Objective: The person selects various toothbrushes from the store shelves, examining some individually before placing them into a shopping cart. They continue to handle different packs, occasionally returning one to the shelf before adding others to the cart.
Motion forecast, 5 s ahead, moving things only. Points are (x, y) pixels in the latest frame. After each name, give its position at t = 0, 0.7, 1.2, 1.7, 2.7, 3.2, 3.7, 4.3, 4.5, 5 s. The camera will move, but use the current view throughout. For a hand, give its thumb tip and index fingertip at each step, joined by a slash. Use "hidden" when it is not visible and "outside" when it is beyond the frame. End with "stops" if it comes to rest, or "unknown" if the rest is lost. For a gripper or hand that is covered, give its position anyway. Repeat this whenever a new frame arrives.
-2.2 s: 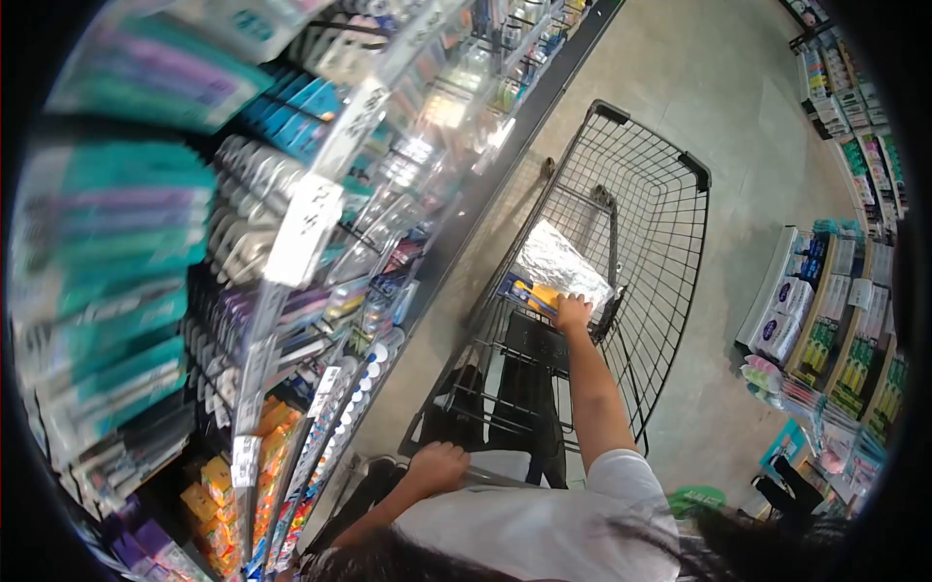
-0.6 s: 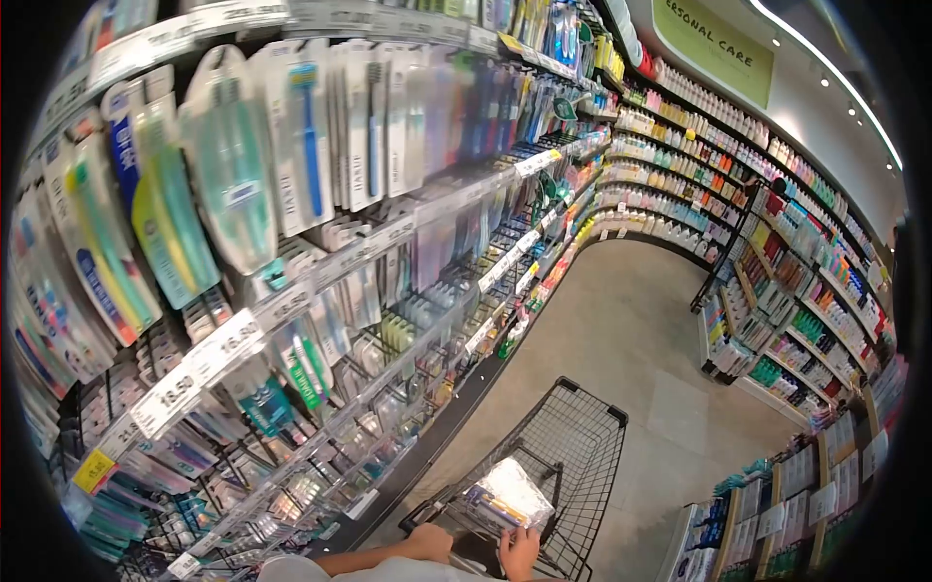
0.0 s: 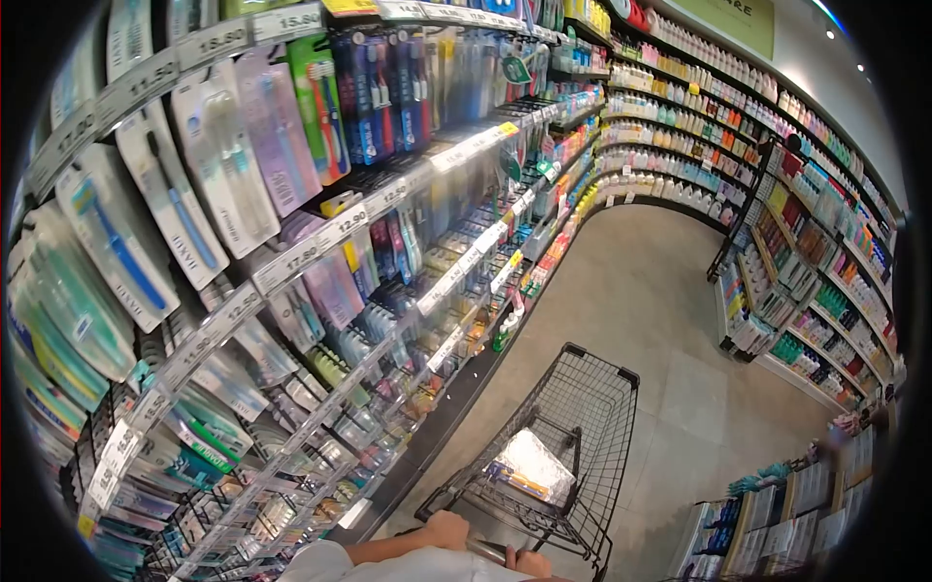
black wire shopping cart: (550, 448) (569, 348) (588, 292) (596, 264) (612, 226) stops
slim teal and green toothbrush pack: hidden hidden hidden hidden (546, 130) (543, 132) (547, 129) (544, 134) (552, 132) (566, 147)
left hand: (459, 546)/(453, 535) (508, 422)/(504, 420) (542, 347)/(538, 346) (561, 312)/(557, 311) (581, 266)/(577, 267) stops
right hand: (507, 558)/(514, 558) (550, 432)/(558, 449) (578, 350)/(587, 373) (593, 316)/(600, 332) (576, 173)/(580, 175) (540, 141)/(545, 138) (547, 142)/(554, 140) (541, 144)/(552, 141) (549, 142)/(560, 141) (567, 159)/(575, 157)

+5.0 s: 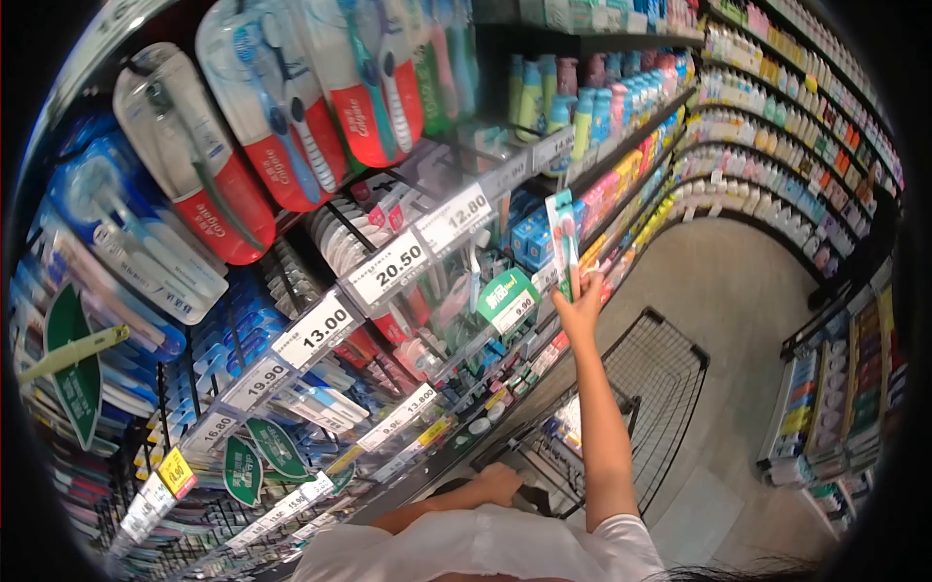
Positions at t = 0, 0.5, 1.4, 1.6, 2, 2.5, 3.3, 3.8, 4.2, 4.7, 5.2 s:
black wire shopping cart: (623, 415) (620, 411) (619, 407) (626, 404) (607, 401) (590, 411) (606, 408) (619, 412) (618, 413) (616, 406) (620, 391)
slim teal and green toothbrush pack: (565, 247) (611, 430) (584, 419) (579, 427) stops
slim teal and green toothbrush pack: hidden hidden hidden hidden (517, 201) (507, 223) (627, 397) (586, 418) (579, 420) stops
right hand: (556, 289)/(581, 280) (611, 459)/(624, 448) (590, 437)/(598, 425) (583, 412)/(593, 397) (521, 254)/(539, 228) (493, 236)/(516, 222) (608, 423)/(624, 414) (603, 437)/(606, 436) (596, 436)/(599, 431) (585, 440)/(593, 431) (547, 309)/(552, 302)

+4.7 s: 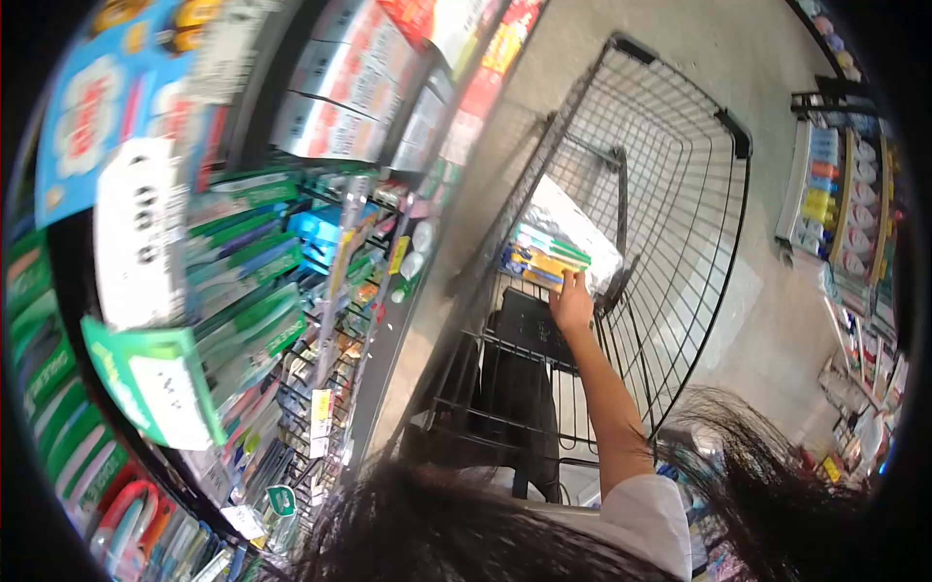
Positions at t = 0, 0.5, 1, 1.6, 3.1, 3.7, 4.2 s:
black wire shopping cart: (597, 255) (599, 316) (587, 399) (562, 432) (536, 364) (589, 261) (592, 257)
lilac and green toothbrush twin pack: hidden hidden (66, 216) (72, 244) (484, 265) (555, 217) (533, 228)
left hand: (450, 498)/(448, 482) (441, 510)/(437, 496) (449, 494)/(445, 470) (442, 498)/(436, 479) (431, 502)/(430, 491) (444, 501)/(437, 488) (448, 500)/(444, 494)
right hand: (556, 293)/(566, 274) (186, 456)/(170, 456) (78, 326)/(51, 297) (76, 350)/(35, 306) (478, 390)/(552, 327) (578, 255)/(589, 222) (565, 259)/(586, 226)

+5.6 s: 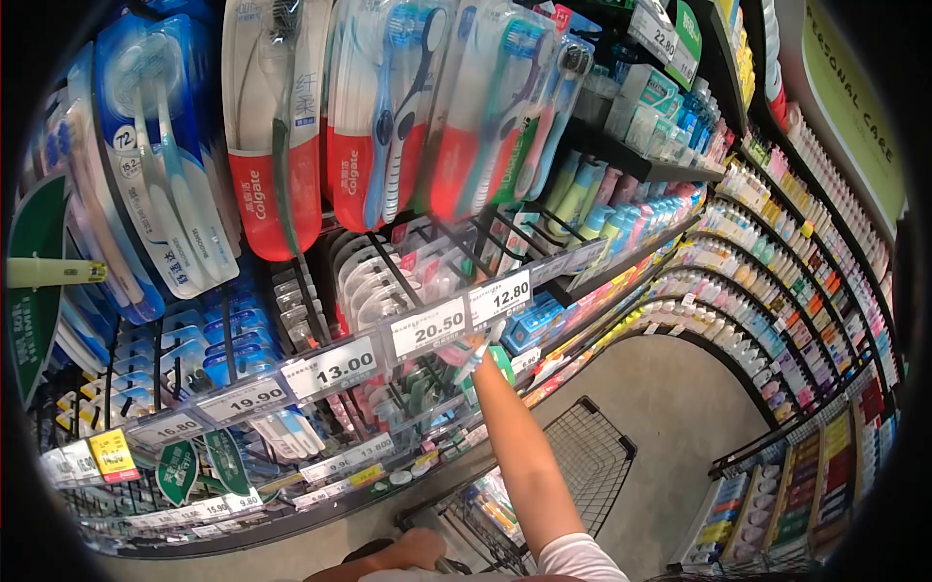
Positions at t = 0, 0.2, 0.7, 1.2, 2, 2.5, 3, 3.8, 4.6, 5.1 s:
black wire shopping cart: (546, 487) (549, 490) (546, 483) (534, 480) (536, 483) (532, 490) (532, 481) (505, 495) (489, 519) (489, 511)
lilac and green toothbrush twin pack: (473, 298) (476, 302) (488, 307) (512, 320) (557, 491) (500, 482) (503, 481) (496, 488) stops
left hand: (432, 565)/(433, 556) (432, 563)/(433, 554) (432, 562)/(433, 552) (436, 560)/(436, 551) (429, 567)/(429, 559) (407, 577)/(406, 571) (412, 577)/(411, 571) (414, 567)/(418, 555) (406, 573)/(408, 563) (407, 575)/(409, 564)
right hand: (439, 318)/(455, 300) (443, 323)/(465, 302) (475, 346)/(509, 315) (499, 364)/(538, 331) (545, 514)/(567, 507) (516, 502)/(525, 485) (507, 503)/(518, 490) (485, 388)/(499, 380) (477, 339)/(473, 329) (447, 355)/(450, 340)

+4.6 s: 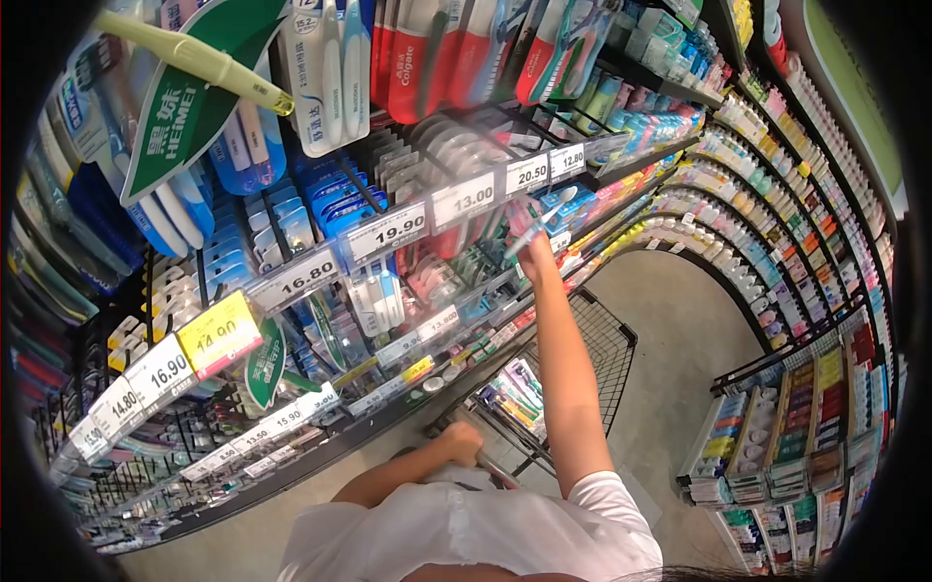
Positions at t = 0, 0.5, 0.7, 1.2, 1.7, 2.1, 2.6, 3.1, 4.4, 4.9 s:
black wire shopping cart: (539, 393) (538, 386) (541, 386) (545, 388) (552, 380) (560, 380) (555, 382) (558, 374) stops
pink and green Darlie toothbrush pack: (521, 211) (520, 209) (524, 210) (536, 235) (600, 341) (585, 378) (535, 369) stops
pink and green Darlie toothbrush pack: hidden hidden hidden hidden hidden (440, 174) (440, 174) (440, 174) (493, 194) (493, 201)
right hand: (525, 217)/(519, 210) (502, 230)/(502, 219) (518, 229)/(514, 219) (552, 254)/(545, 249) (603, 366)/(600, 364) (577, 390)/(586, 401) (543, 385)/(551, 376) (537, 395)/(546, 387) (480, 237)/(508, 215) (489, 251)/(505, 237)

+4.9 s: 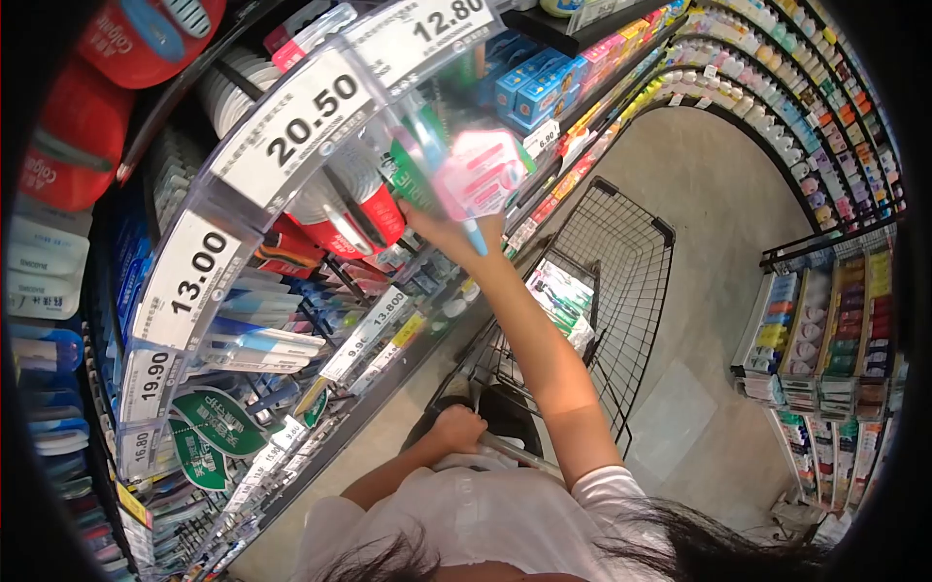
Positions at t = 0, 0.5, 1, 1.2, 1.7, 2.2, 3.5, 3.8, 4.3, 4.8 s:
black wire shopping cart: (575, 308) (579, 307) (579, 304) (578, 303) (577, 305) (576, 312) (582, 307) (587, 305) (586, 292) (593, 303)
pink and green Darlie toothbrush pack: (386, 131) (387, 148) (390, 146) (395, 142) (389, 133) (419, 129) (563, 267) (605, 301) (567, 274) (574, 282)
left hand: (474, 444)/(472, 433) (475, 442)/(472, 433) (477, 443)/(473, 432) (477, 443)/(473, 433) (481, 443)/(473, 431) (476, 436)/(472, 423) (480, 435)/(477, 425) (476, 443)/(474, 434) (491, 436)/(488, 428) (476, 440)/(477, 436)
right hand: (404, 210)/(428, 177) (416, 214)/(435, 186) (417, 216)/(440, 180) (418, 221)/(445, 180) (414, 227)/(448, 174) (428, 221)/(472, 169) (571, 323)/(602, 295) (597, 342)/(621, 322) (581, 304)/(590, 279) (553, 368)/(569, 342)

